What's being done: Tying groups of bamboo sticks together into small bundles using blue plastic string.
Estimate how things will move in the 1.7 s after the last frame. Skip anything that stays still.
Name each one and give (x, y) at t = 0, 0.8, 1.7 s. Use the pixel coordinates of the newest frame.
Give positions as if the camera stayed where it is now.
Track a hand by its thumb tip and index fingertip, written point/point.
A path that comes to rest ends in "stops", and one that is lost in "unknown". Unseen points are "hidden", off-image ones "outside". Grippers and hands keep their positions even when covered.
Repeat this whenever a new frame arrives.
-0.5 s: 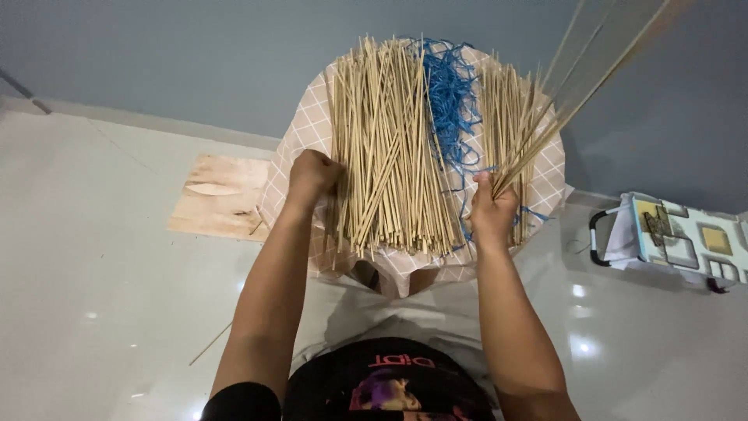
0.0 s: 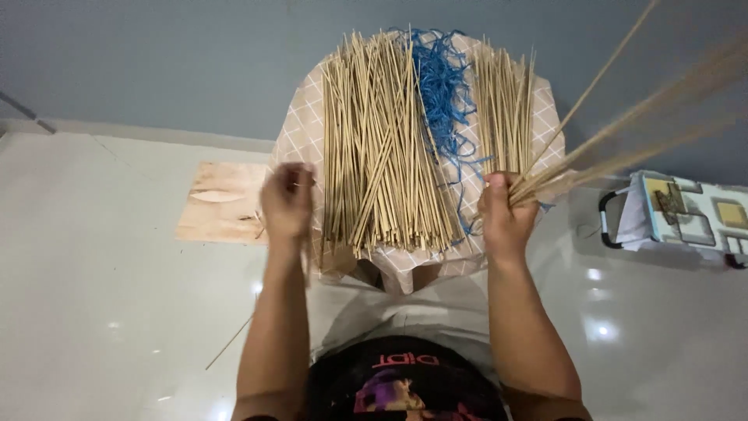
bunch of bamboo sticks: (608, 131) (616, 120) (615, 109)
single bamboo stick: hidden (332, 165) (313, 160)
left hand: (309, 169)/(311, 174) (328, 239)/(332, 258) (295, 242)/(293, 241)
right hand: (500, 174)/(485, 182) (550, 132)/(525, 146) (501, 173)/(483, 180)

